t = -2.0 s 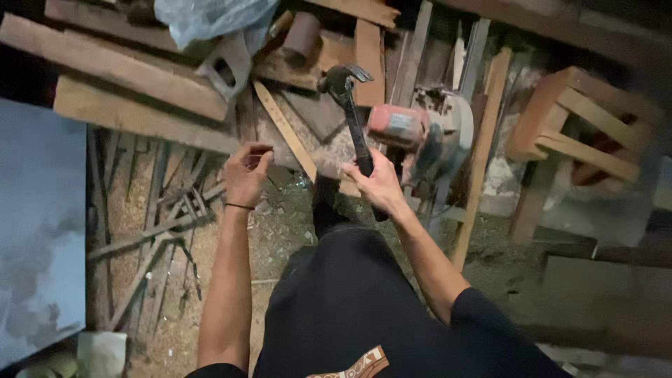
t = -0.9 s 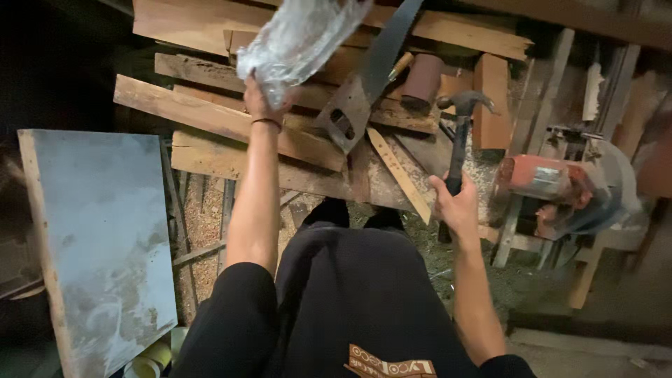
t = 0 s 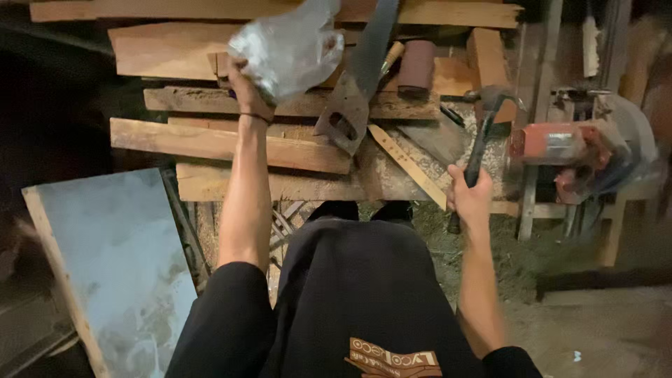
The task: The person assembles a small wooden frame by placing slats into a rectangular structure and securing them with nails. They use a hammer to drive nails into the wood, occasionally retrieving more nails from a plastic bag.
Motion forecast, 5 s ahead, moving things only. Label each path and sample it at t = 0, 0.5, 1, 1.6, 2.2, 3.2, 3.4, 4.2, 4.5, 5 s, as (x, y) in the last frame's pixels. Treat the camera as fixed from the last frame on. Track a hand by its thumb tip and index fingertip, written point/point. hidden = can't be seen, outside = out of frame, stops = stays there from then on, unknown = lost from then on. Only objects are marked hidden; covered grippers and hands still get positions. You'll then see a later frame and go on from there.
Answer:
claw hammer with black handle: (480, 145) (488, 156) (627, 174) outside outside outside outside outside outside outside
translucent plastic bag: (289, 50) (442, 119) outside outside outside outside outside outside outside outside
left hand: (234, 51)/(248, 58) (425, 147)/(419, 134) (565, 187)/(571, 179) (618, 207)/(619, 200) outside/(666, 151) outside outside outside outside outside
right hand: (451, 167)/(460, 176) (452, 173)/(462, 181) (583, 197)/(589, 194) outside outside outside outside outside outside outside

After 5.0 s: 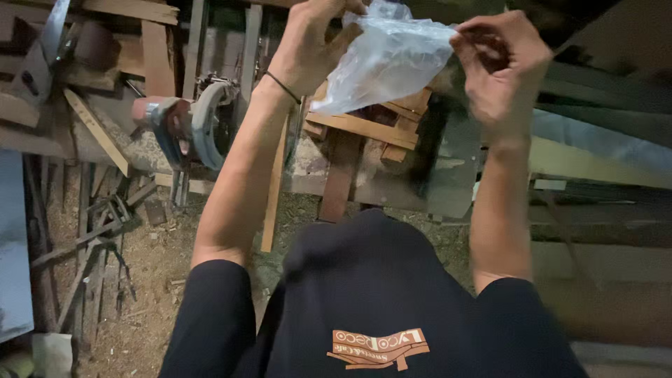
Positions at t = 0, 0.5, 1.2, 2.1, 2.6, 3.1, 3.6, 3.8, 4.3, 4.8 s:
translucent plastic bag: (386, 58) (394, 69) (396, 55) (382, 76) (383, 77) (390, 74) (391, 73) (391, 69) (445, 42) (431, 60)
left hand: (362, 28)/(358, 10) (354, 19)/(359, 11) (358, 35)/(363, 23) (347, 56)/(352, 44) (351, 47)/(355, 38) (357, 49)/(362, 41) (361, 49)/(361, 33) (358, 38)/(361, 19) (333, 65)/(330, 57) (354, 167)/(363, 156)
right hand: (453, 39)/(461, 29) (463, 51)/(473, 34) (356, 100)/(387, 57) (361, 91)/(374, 71) (383, 111)/(403, 82) (361, 129)/(365, 118) (434, 55)/(438, 42) (446, 47)/(448, 32) (542, 40)/(550, 36) (445, 94)/(454, 98)

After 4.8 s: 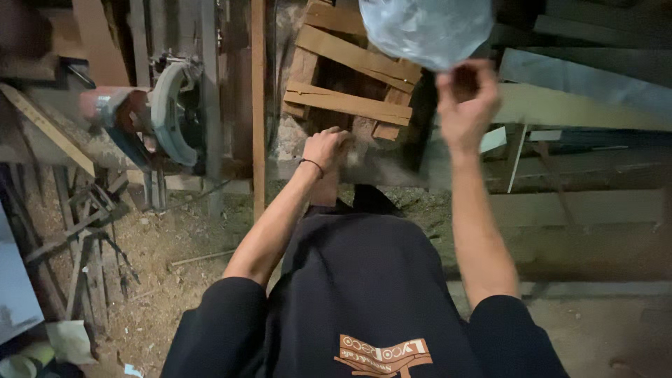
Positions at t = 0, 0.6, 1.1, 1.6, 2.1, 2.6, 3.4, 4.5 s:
claw hammer with black handle: (422, 121) (422, 121) (422, 121) (422, 121) (422, 121) (422, 121) (422, 121) (448, 112)
translucent plastic bag: (425, 26) (259, 42) stops
light wooden slat: (357, 58) (357, 58) (357, 58) (357, 58) (357, 58) (396, 48) (391, 57) (381, 70)
left hand: (341, 147)/(350, 135) (247, 135)/(260, 134) (352, 159)/(330, 143) (354, 164)/(337, 143) (349, 144)/(334, 144) (348, 65)/(347, 30) (346, 80)/(351, 51) (427, 83)/(424, 79)
right hand: (442, 70)/(453, 72) (266, 109)/(252, 90) (368, 141)/(374, 138) (371, 139)/(382, 133) (375, 139)/(386, 132) (383, 133)/(390, 127) (397, 106)/(403, 95) (439, 130)/(460, 118)

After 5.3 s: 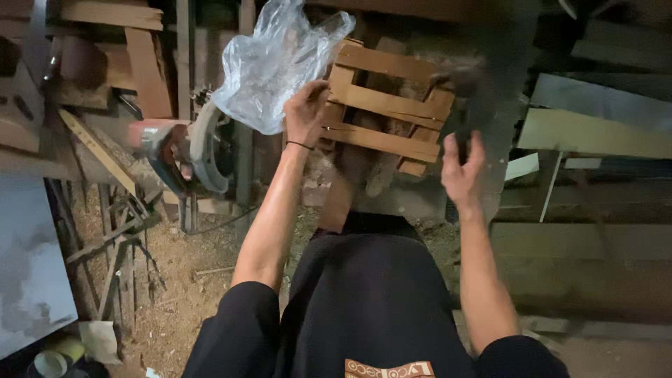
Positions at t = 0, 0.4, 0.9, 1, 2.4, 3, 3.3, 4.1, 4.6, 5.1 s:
claw hammer with black handle: (461, 136) (401, 135) (387, 130) (386, 125) (363, 115) (354, 119) (359, 119) (364, 118) (355, 113) (347, 100)
left hand: (326, 90)/(325, 81) (332, 86)/(332, 77) (334, 90)/(332, 75) (334, 90)/(331, 72) (336, 98)/(325, 86) (331, 95)/(324, 82) (331, 93)/(323, 86) (325, 93)/(319, 84) (336, 118)/(329, 91) (328, 94)/(328, 75)
right hand: (451, 138)/(459, 125) (396, 151)/(405, 150) (386, 149)/(397, 139) (385, 148)/(393, 143) (369, 139)/(376, 138) (362, 140)/(370, 137) (362, 139)/(369, 141) (363, 134)/(368, 133) (363, 126)/(371, 105) (358, 117)/(370, 94)

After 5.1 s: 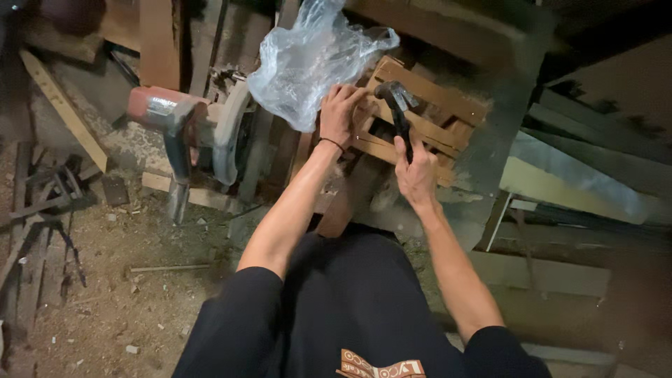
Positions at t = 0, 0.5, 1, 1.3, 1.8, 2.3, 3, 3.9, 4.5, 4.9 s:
claw hammer with black handle: (400, 123) (395, 125) (413, 118) (406, 129) (404, 126) (410, 129) (398, 136) (396, 134) (396, 131) (406, 126)
left hand: (360, 109)/(365, 92) (366, 106)/(367, 100) (367, 107)/(367, 100) (368, 109)/(370, 100) (368, 108)/(371, 100) (367, 108)/(371, 102) (370, 107)/(371, 101) (369, 105)/(369, 101) (369, 108)/(369, 107) (371, 104)/(369, 98)
right hand: (398, 140)/(409, 121) (393, 141)/(403, 124) (406, 140)/(418, 119) (401, 144)/(408, 130) (400, 143)/(407, 134) (405, 145)/(407, 132) (396, 150)/(401, 141) (394, 147)/(402, 136) (393, 144)/(403, 131) (399, 142)/(406, 132)

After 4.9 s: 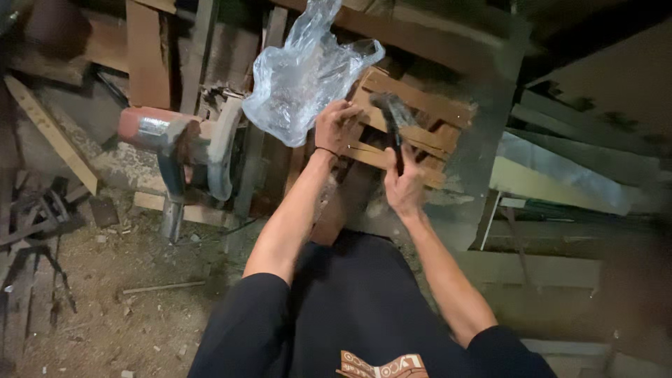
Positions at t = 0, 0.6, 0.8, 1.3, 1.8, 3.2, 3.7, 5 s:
claw hammer with black handle: (395, 134) (408, 142) (394, 145) (340, 150) (338, 160) (353, 157) (341, 145) (336, 138)
left hand: (359, 115)/(358, 109) (335, 132)/(338, 125) (370, 174)/(370, 150) (352, 178)/(351, 171) (345, 170)/(338, 185) (357, 171)/(342, 163) (350, 162)/(340, 164) (344, 167)/(337, 169)
right hand: (390, 150)/(396, 139) (397, 150)/(399, 143) (384, 149)/(387, 144) (390, 140)/(394, 132) (393, 144)/(398, 119) (376, 164)/(394, 124) (378, 158)/(390, 124) (378, 157)/(389, 123)

